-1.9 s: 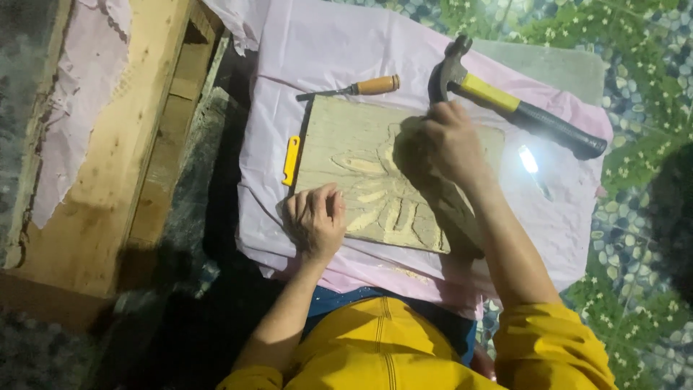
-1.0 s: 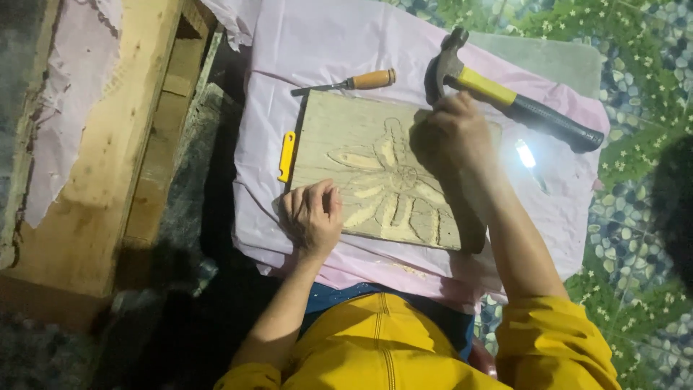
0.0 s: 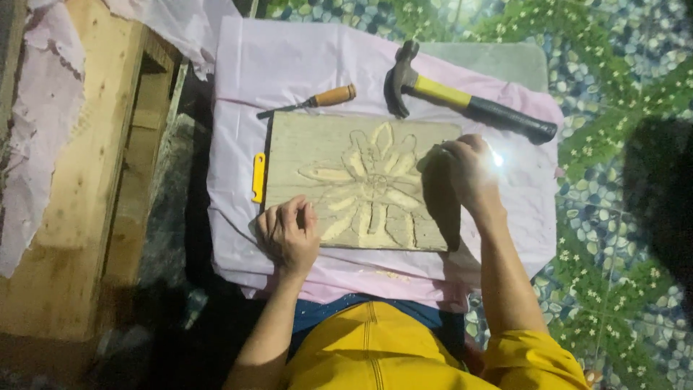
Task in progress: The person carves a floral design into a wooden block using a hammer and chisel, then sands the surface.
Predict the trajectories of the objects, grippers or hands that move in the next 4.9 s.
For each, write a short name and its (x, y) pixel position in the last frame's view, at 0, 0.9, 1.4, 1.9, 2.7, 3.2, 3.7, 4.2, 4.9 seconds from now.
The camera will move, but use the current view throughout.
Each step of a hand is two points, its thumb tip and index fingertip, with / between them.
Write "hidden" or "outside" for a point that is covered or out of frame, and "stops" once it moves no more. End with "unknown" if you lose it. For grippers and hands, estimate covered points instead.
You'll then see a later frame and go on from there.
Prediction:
small blue-green piece of sandpaper: (444, 153) hidden hidden (464, 142) (434, 151) (453, 151) (455, 169) (442, 157) (433, 201)
right hand: (447, 157)/(445, 151) (399, 181)/(400, 179) (410, 170)/(423, 172) (452, 144)/(454, 142) (431, 149)/(430, 152) (457, 155)/(457, 154) (459, 173)/(452, 168) (438, 161)/(437, 164) (438, 196)/(429, 196)

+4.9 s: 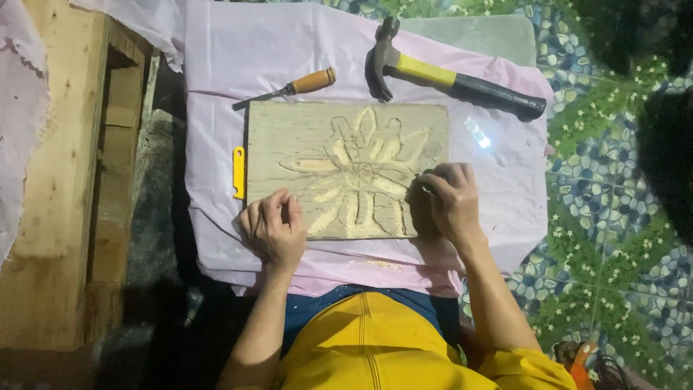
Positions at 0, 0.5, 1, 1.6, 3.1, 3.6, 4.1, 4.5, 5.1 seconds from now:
small blue-green piece of sandpaper: (426, 187) (414, 196) (387, 188) (408, 210) (376, 225) (363, 207) (355, 229) (356, 231) hidden
right hand: (431, 183)/(421, 183) (415, 188)/(412, 189) (391, 181)/(392, 186) (409, 201)/(403, 201) (368, 212)/(374, 217) (359, 201)/(363, 200) (355, 220)/(362, 226) (350, 235)/(357, 229) (367, 181)/(366, 185)

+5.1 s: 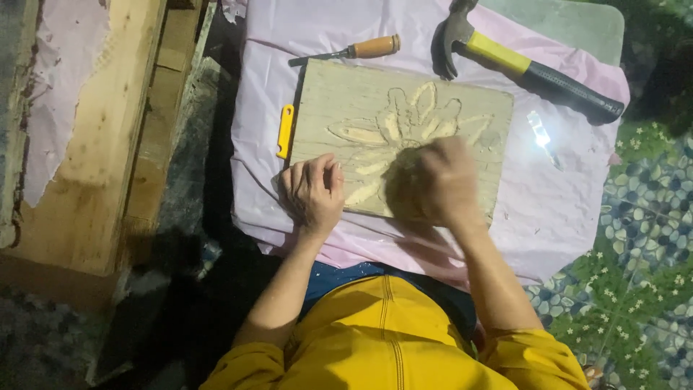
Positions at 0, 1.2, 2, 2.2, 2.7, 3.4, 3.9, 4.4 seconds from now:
small blue-green piece of sandpaper: hidden (395, 204) (421, 195) (428, 192) (419, 197) (437, 208) (451, 215) (449, 219)
right hand: (412, 162)/(410, 166) (398, 190)/(396, 193) (392, 200)/(396, 200) (421, 188)/(419, 187) (418, 187)/(416, 189) (410, 189)/(412, 193) (438, 211)/(437, 216) (445, 206)/(444, 210)

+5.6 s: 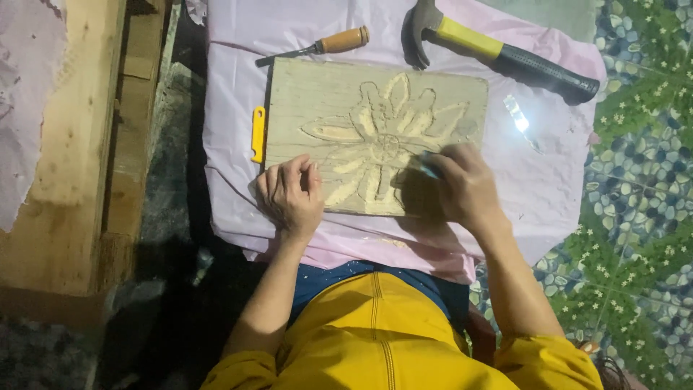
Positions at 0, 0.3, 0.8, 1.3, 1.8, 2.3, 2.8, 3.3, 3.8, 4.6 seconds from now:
small blue-green piece of sandpaper: (429, 171) (415, 178) (420, 177) (430, 151) (446, 137) (461, 124) (466, 120) (471, 116) (475, 112) hidden
right hand: (437, 168)/(428, 166) (422, 172)/(419, 169) (425, 175)/(422, 172) (434, 146)/(432, 149) (453, 132)/(452, 133) (460, 126)/(460, 124) (454, 111)/(456, 114) (448, 132)/(450, 133) (468, 109)/(474, 114) (448, 116)/(454, 117)

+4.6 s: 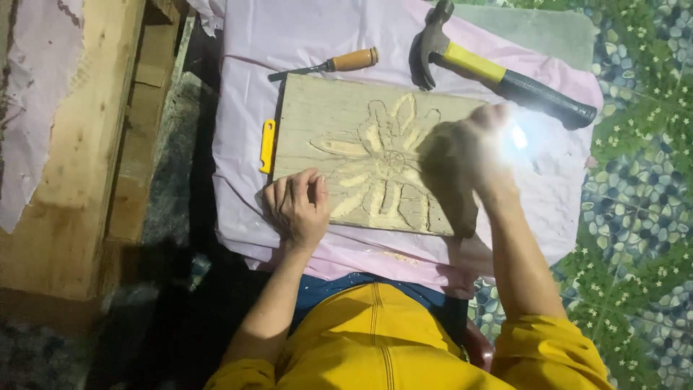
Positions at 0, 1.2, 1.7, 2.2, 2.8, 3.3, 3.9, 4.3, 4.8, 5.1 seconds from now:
small blue-green piece of sandpaper: hidden (441, 126) (444, 167) (448, 207) (408, 187) (399, 180) (398, 182) (398, 184) (461, 190) (417, 216)
left hand: (322, 173)/(317, 170) (321, 175)/(317, 170) (322, 175)/(318, 170) (321, 178)/(315, 176) (351, 182)/(345, 177) (353, 179)/(350, 174) (356, 179)/(354, 176) (355, 180)/(353, 177) stops
right hand: (453, 133)/(458, 134) (428, 124)/(435, 127) (429, 110)/(433, 112) (448, 196)/(442, 199) (417, 182)/(412, 180) (408, 177)/(402, 174) (407, 181)/(401, 175) (407, 186)/(400, 179) (456, 192)/(454, 191) (426, 209)/(415, 204)

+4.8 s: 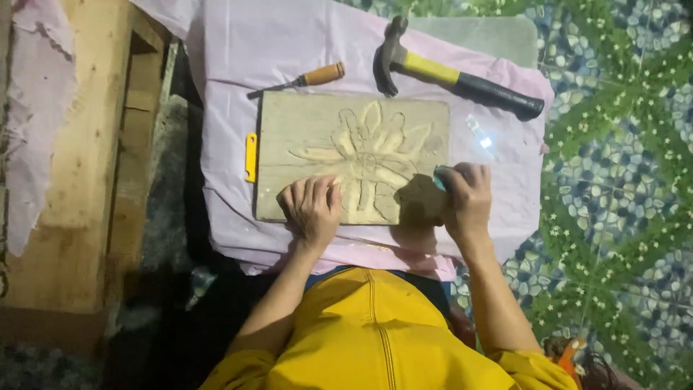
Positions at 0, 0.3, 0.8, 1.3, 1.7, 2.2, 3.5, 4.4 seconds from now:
small blue-green piece of sandpaper: (440, 179) (401, 206) (401, 217) (374, 200) (373, 218) hidden (338, 189) (353, 162)
left hand: (337, 183)/(335, 180) (337, 181)/(334, 178) (337, 181)/(334, 178) (338, 181)/(336, 177) (340, 182)/(338, 178) (338, 181)/(337, 178) (304, 181)/(308, 176) (309, 181)/(312, 176)
right hand: (435, 181)/(433, 180) (408, 199)/(398, 196) (403, 217)/(399, 216) (376, 190)/(375, 192) (368, 216)/(374, 218) (356, 200)/(359, 203) (343, 187)/(343, 183) (354, 166)/(357, 167)

